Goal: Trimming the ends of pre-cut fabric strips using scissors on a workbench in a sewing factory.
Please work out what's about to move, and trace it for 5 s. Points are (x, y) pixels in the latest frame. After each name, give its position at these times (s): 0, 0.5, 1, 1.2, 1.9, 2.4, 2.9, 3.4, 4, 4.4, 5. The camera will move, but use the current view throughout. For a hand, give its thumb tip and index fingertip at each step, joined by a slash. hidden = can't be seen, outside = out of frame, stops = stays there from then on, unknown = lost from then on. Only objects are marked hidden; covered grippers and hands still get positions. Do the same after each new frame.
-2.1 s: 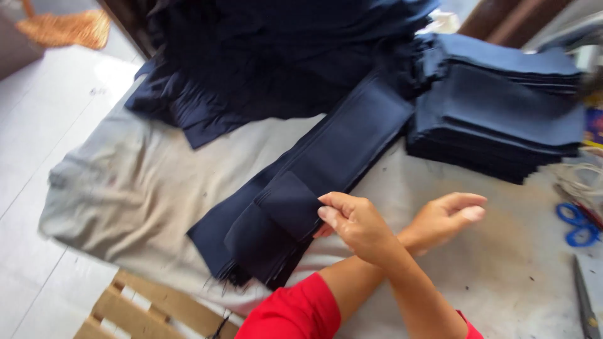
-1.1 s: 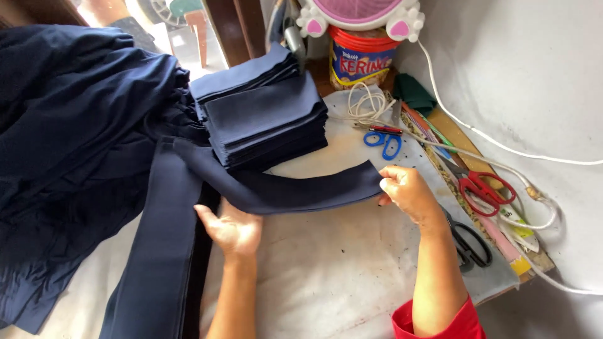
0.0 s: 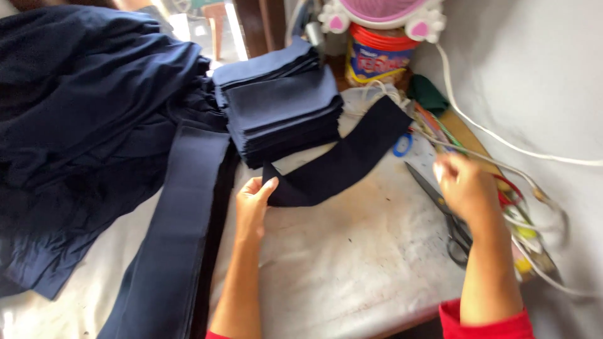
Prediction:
navy fabric strip: (334, 169) (363, 128) (363, 179) (364, 183) (373, 188) (370, 187) (374, 193) (375, 193) (376, 194) (381, 201) (380, 201)
large black tailor scissors: (446, 213) (449, 214) (436, 266) (421, 305) outside (413, 338) (416, 327) (417, 328) (414, 329) (416, 321) (413, 320)
left hand: (276, 181)/(275, 182) (331, 99)/(311, 111) (333, 244)/(326, 228) (339, 242)/(340, 243) (377, 256)/(381, 236) (382, 269)/(380, 233) (385, 280)/(382, 240) (386, 280)/(382, 241) (383, 275)/(383, 243) (388, 286)/(386, 243) (386, 286)/(384, 241)
right hand: (445, 168)/(442, 159) (458, 245)/(463, 227) (468, 294)/(445, 289) (435, 335)/outside outside outside outside outside outside outside outside

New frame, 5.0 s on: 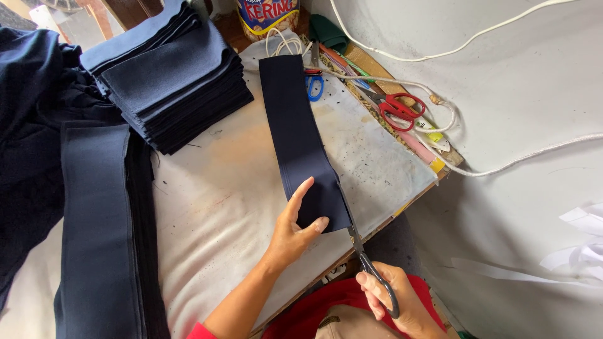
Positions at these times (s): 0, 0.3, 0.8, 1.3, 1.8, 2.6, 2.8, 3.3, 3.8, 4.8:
navy fabric strip: (298, 143) (300, 146) (300, 147) (297, 145) (299, 151) (306, 165) (307, 167) (309, 168) (313, 179) (293, 207)
large black tailor scissors: (357, 241) (356, 231) (356, 232) (355, 233) (354, 231) (354, 237) (356, 237) (358, 239) (358, 237) (343, 247)
left hand: (323, 219)/(313, 181) (325, 223)/(317, 182) (325, 224)/(317, 182) (317, 209)/(312, 182) (322, 218)/(309, 177) (320, 222)/(316, 182) (324, 227)/(316, 181) (323, 227)/(317, 181) (323, 228)/(315, 180) (285, 238)/(276, 185)
right hand: (357, 274)/(369, 291) (361, 259)/(356, 272) (357, 257)/(359, 274) (353, 264)/(365, 281) (357, 252)/(353, 269) (356, 253)/(351, 270) (360, 249)/(351, 267) (353, 254)/(358, 275) (360, 252)/(352, 268) (356, 278)/(370, 287)

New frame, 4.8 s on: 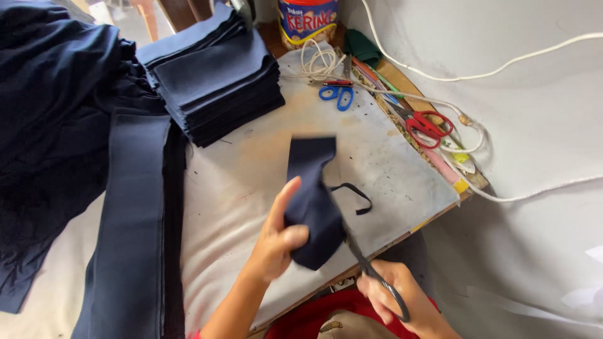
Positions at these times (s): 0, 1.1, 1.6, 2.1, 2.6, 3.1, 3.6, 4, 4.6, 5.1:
navy fabric strip: (314, 207) (310, 216) (313, 215) (322, 221) (325, 222) (320, 231) (325, 225) (321, 238) (326, 232) (326, 243)
large black tailor scissors: (358, 252) (354, 244) (349, 241) (345, 243) (352, 237) (346, 245) (351, 246) (346, 249) (351, 245) (351, 246)
left hand: (303, 235)/(299, 185) (316, 220)/(307, 183) (320, 221)/(307, 184) (322, 222)/(308, 185) (328, 233)/(321, 194) (310, 214)/(311, 197) (319, 228)/(307, 183) (314, 216)/(305, 183) (324, 232)/(309, 185) (319, 226)/(309, 185)
right hand: (367, 285)/(381, 295) (355, 268)/(355, 277) (347, 269)/(354, 285) (339, 271)/(358, 286) (351, 262)/(356, 284) (344, 274)/(357, 290) (348, 271)/(354, 289) (341, 275)/(359, 291) (350, 270)/(354, 289) (357, 271)/(347, 287)

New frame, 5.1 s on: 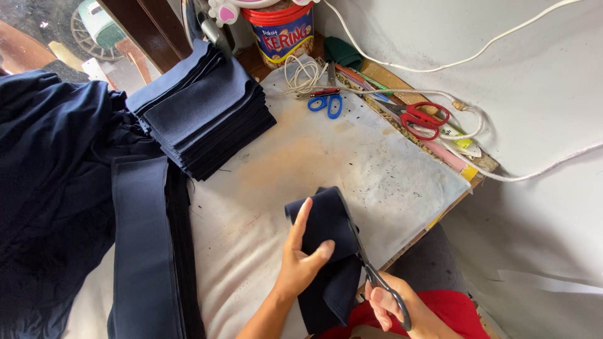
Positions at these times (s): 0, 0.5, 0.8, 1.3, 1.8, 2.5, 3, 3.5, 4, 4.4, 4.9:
navy fabric strip: (337, 259) (340, 248) (334, 257) (340, 250) (333, 257) (342, 248) (343, 249) (344, 249) (318, 239) (297, 241) (293, 236)
large black tailor scissors: (364, 257) (365, 257) (362, 255) (367, 254) (365, 255) (370, 252) (373, 252) (378, 251) (393, 213) (401, 154) (404, 153)
thin navy fabric trimming: hidden hidden hidden hidden hidden hidden (303, 205) (303, 205) (303, 205) (303, 205) (344, 222)
left hand: (328, 242)/(310, 202) (332, 245)/(308, 201) (321, 235)/(307, 201) (332, 249)/(310, 203) (325, 236)/(308, 202) (335, 254)/(315, 203) (338, 259)/(322, 208) (341, 262)/(329, 210) (297, 229)/(269, 190) (233, 207)/(219, 181) (233, 204)/(225, 179)
right hand: (374, 284)/(368, 301) (364, 284)/(374, 302) (365, 288)/(373, 300) (371, 283)/(370, 298) (364, 284)/(374, 303) (370, 279)/(376, 297) (376, 276)/(371, 292) (376, 271)/(382, 294) (390, 230)/(390, 242) (408, 187)/(414, 165) (360, 253)/(359, 260)

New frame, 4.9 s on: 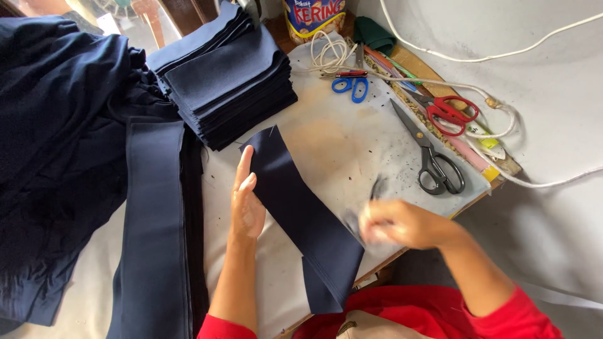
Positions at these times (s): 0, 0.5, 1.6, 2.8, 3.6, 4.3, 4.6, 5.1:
navy fabric strip: (305, 217) (297, 214) (331, 206) (312, 187) (313, 182) (312, 183) (257, 170) (260, 173)
left hand: (249, 178)/(242, 151) (254, 174)/(254, 150) (294, 170)/(301, 163) (287, 167)/(291, 142) (291, 164)/(298, 149) (285, 159)/(286, 153) (210, 161)/(211, 159) (210, 161)/(211, 162)
right hand: (375, 240)/(373, 247) (339, 254)/(332, 258) (311, 169)/(305, 166) (299, 151)/(296, 147) (318, 145)/(317, 145) (307, 156)/(303, 141) (304, 163)/(301, 156) (301, 163)/(298, 155)

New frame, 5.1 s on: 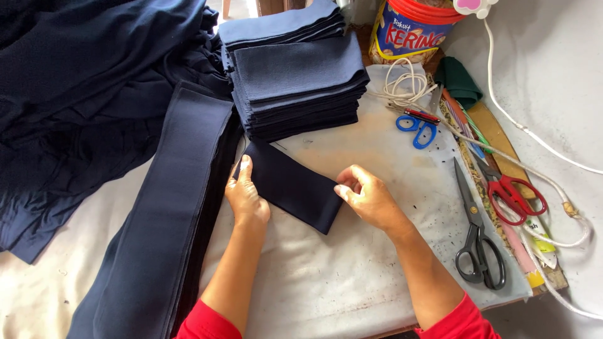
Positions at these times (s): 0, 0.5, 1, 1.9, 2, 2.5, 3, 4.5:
navy fabric strip: (292, 186) (299, 183) (299, 183) (295, 187) (298, 192) (314, 197) (324, 203) (325, 207)
large black tailor scissors: (475, 222) (475, 222) (475, 222) (475, 222) (475, 222) (475, 222) (475, 222) (389, 269)
left hand: (247, 155)/(247, 156) (248, 159)/(247, 157) (248, 166)/(243, 157) (348, 199)/(348, 175) (354, 209)/(353, 187) (348, 221)/(365, 207) (366, 242)/(368, 229) (361, 243)/(364, 240)
right hand: (338, 192)/(337, 182) (342, 196)/(338, 172) (322, 221)/(331, 186) (351, 207)/(357, 189) (355, 208)/(358, 194) (369, 216)/(369, 209) (426, 235)/(422, 233) (368, 322)/(404, 302)

